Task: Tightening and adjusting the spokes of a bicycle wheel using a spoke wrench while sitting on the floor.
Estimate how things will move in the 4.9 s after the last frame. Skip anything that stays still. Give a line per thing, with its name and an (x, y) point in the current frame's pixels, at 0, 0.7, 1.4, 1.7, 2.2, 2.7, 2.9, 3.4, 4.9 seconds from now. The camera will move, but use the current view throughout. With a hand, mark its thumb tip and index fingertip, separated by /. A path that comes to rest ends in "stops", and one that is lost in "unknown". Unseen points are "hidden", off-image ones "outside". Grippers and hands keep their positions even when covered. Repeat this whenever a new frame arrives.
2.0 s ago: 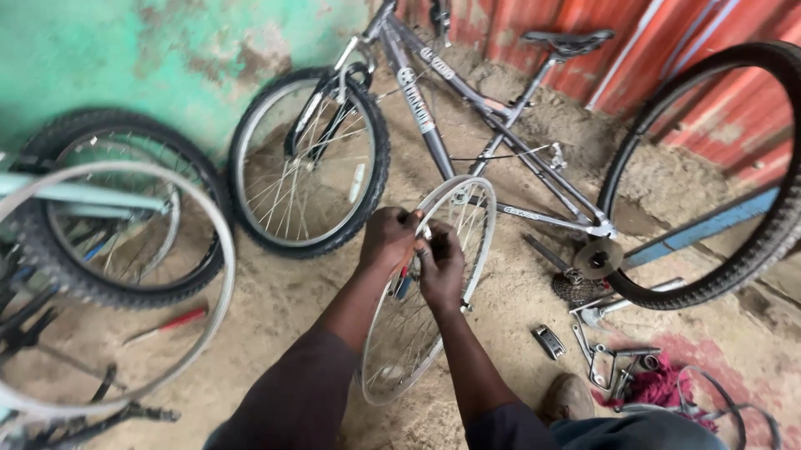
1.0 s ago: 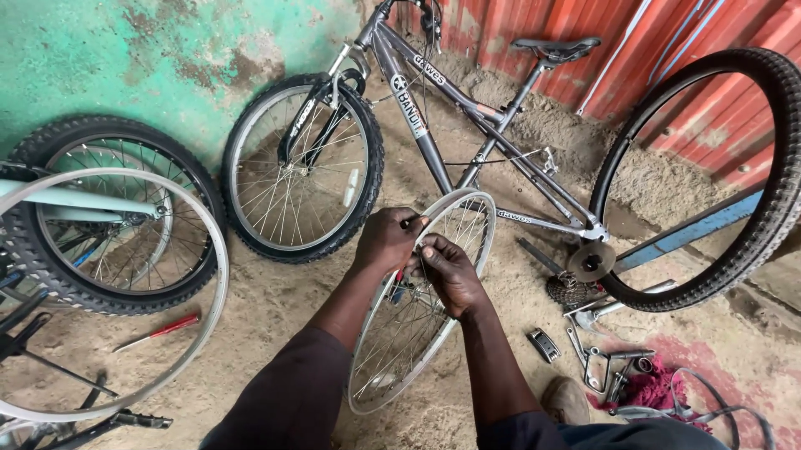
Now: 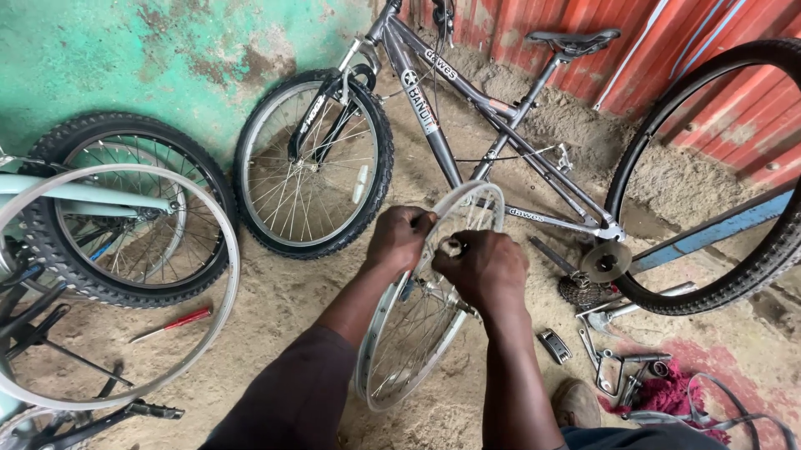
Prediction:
silver spoked bicycle wheel without tire: (428, 297) (415, 278) (416, 278) (415, 277) (413, 277) (417, 277) (416, 278) (413, 278) (419, 283)
small round metal spoke wrench: (451, 247) (405, 227) (406, 222) (400, 219) (404, 216) (404, 217) (401, 220) (405, 223) (418, 238)
left hand: (431, 221)/(433, 234) (392, 210)/(391, 216) (394, 210)/(390, 215) (392, 207)/(386, 211) (385, 207)/(381, 218) (396, 210)/(390, 221) (396, 209)/(391, 221) (392, 210)/(388, 209) (410, 222)/(405, 231)
right hand: (436, 256)/(451, 250) (396, 239)/(408, 216) (397, 229)/(410, 206) (402, 230)/(404, 210) (392, 230)/(409, 208) (395, 225)/(410, 208) (388, 230)/(408, 209) (402, 232)/(404, 240) (436, 218)/(420, 247)

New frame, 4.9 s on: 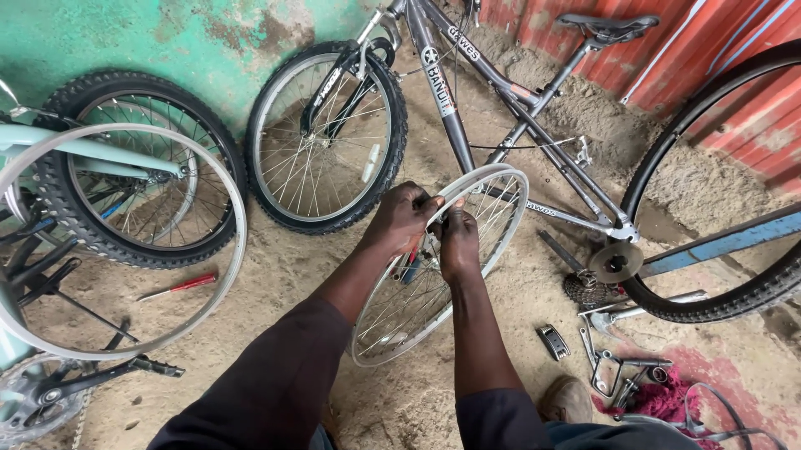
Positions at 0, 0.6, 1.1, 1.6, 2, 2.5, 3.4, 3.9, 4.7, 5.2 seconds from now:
left hand: (435, 203)/(428, 212) (432, 198)/(427, 205) (438, 200)/(430, 211) (432, 200)/(424, 216) (442, 200)/(431, 206) (438, 202)/(431, 219) (436, 198)/(429, 216) (434, 196)/(433, 193) (436, 195)/(422, 201) (440, 200)/(434, 214)
right hand: (462, 200)/(443, 229) (433, 219)/(450, 202) (459, 207)/(435, 229) (432, 227)/(445, 204) (457, 208)/(460, 214) (453, 206)/(454, 213) (435, 218)/(449, 204) (447, 214)/(434, 212) (453, 215)/(432, 227) (456, 200)/(436, 213)

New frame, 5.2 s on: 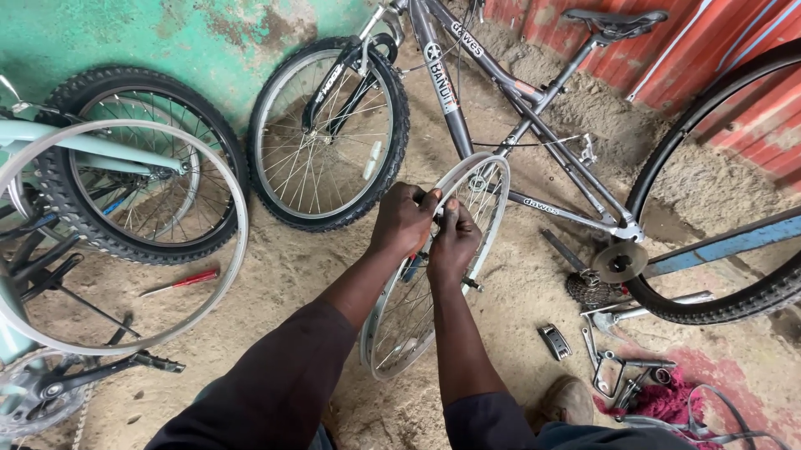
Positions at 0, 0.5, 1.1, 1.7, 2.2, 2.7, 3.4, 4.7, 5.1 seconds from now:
small round metal spoke wrench: (439, 212) (441, 208) (438, 211) (443, 217) (440, 204) (429, 209) (430, 198) (426, 200) (432, 195)
left hand: (437, 196)/(432, 209) (433, 194)/(427, 208) (431, 192)/(419, 189) (440, 195)/(424, 204) (430, 195)/(421, 208) (426, 191)/(421, 188) (412, 187)/(414, 186) (412, 189)/(418, 192) (417, 188)/(421, 191)
right hand: (453, 196)/(433, 209) (451, 195)/(424, 224) (449, 196)/(446, 201) (455, 202)/(453, 201) (441, 209)/(445, 196) (424, 216)/(442, 191) (420, 205)/(436, 186) (434, 197)/(420, 206) (420, 205)/(440, 182)

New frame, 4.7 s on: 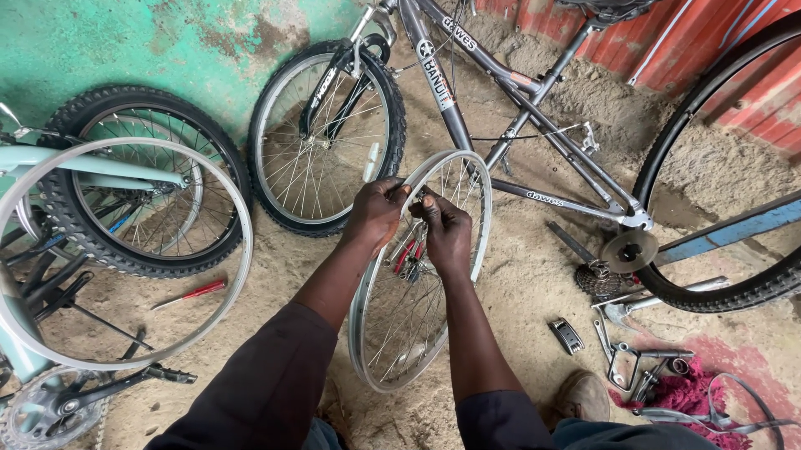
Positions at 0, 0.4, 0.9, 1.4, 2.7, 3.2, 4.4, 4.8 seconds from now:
silver spoked bicycle wheel without tire: (421, 271) (422, 270) (426, 272) (425, 274) (420, 276) (419, 281) (420, 285) (414, 287)
small round metal spoke wrench: (419, 205) (426, 199) (432, 203) (430, 204) (423, 221) (422, 230) stops
left hand: (405, 194)/(411, 197) (410, 194)/(415, 196) (420, 195)/(426, 196) (411, 195)/(420, 194) (411, 202)/(412, 224) (412, 203)/(411, 212) (422, 206)/(413, 228) (422, 208)/(426, 210)
right hand: (427, 202)/(414, 211) (414, 210)/(433, 186) (416, 204)/(442, 191) (419, 209)/(438, 191) (428, 217)/(430, 207) (434, 202)/(422, 230) (443, 227)/(425, 240) (436, 214)/(422, 242)

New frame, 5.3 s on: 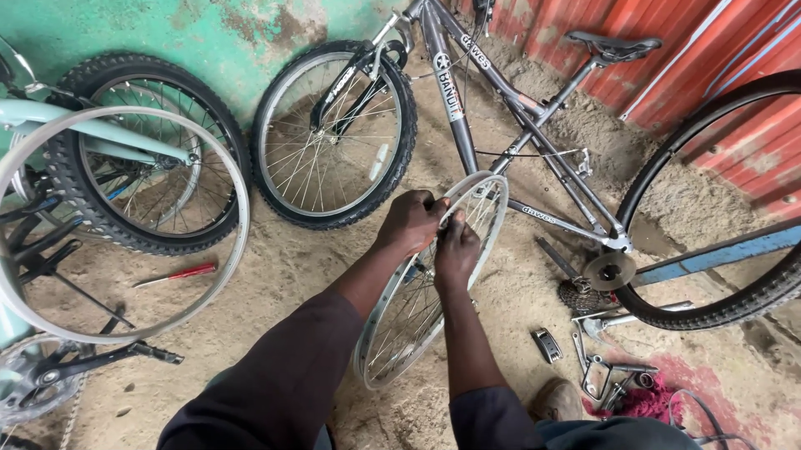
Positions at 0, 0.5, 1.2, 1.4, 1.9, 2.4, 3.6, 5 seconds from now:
left hand: (443, 202)/(437, 214) (437, 199)/(428, 225) (448, 203)/(447, 211) (448, 204)/(441, 221) (452, 204)/(438, 232) (454, 205)/(453, 212) (450, 200)/(446, 211) (437, 203)/(437, 205)
right hand: (465, 218)/(441, 240) (455, 225)/(436, 237) (438, 229)/(441, 229) (464, 214)/(441, 235) (475, 221)/(450, 230) (459, 217)/(446, 224) (464, 212)/(465, 211) (446, 226)/(441, 230)

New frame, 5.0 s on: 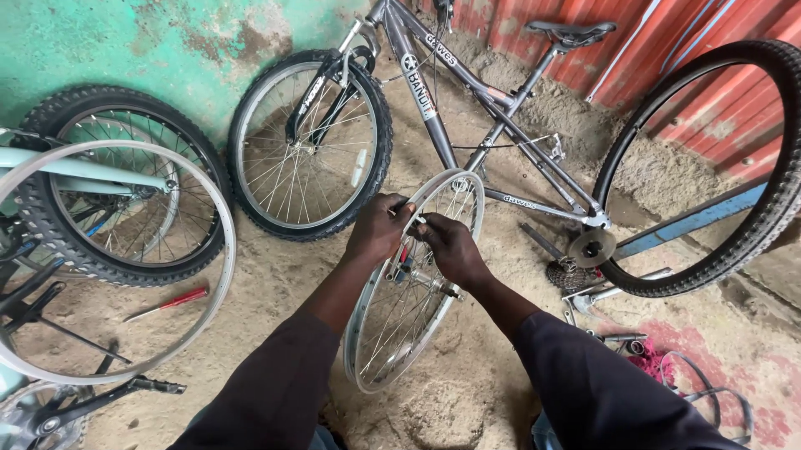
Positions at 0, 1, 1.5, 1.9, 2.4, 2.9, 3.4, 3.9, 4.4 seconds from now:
small round metal spoke wrench: (421, 221) (418, 223) (423, 227) (418, 224) (386, 216) (391, 217) (397, 215) stops
left hand: (408, 207)/(408, 209) (405, 208)/(407, 207) (404, 215)/(405, 221) (407, 209)/(407, 222) (376, 207)/(381, 210) (382, 203)/(384, 203) (388, 202)/(390, 203) (390, 201)/(397, 206) (390, 199)/(391, 201)
right hand: (418, 228)/(414, 232) (406, 234)/(414, 214) (420, 238)/(425, 222) (414, 234)/(421, 213) (383, 229)/(394, 208) (396, 221)/(393, 204) (389, 229)/(403, 207) (392, 222)/(409, 202) (392, 221)/(404, 198)

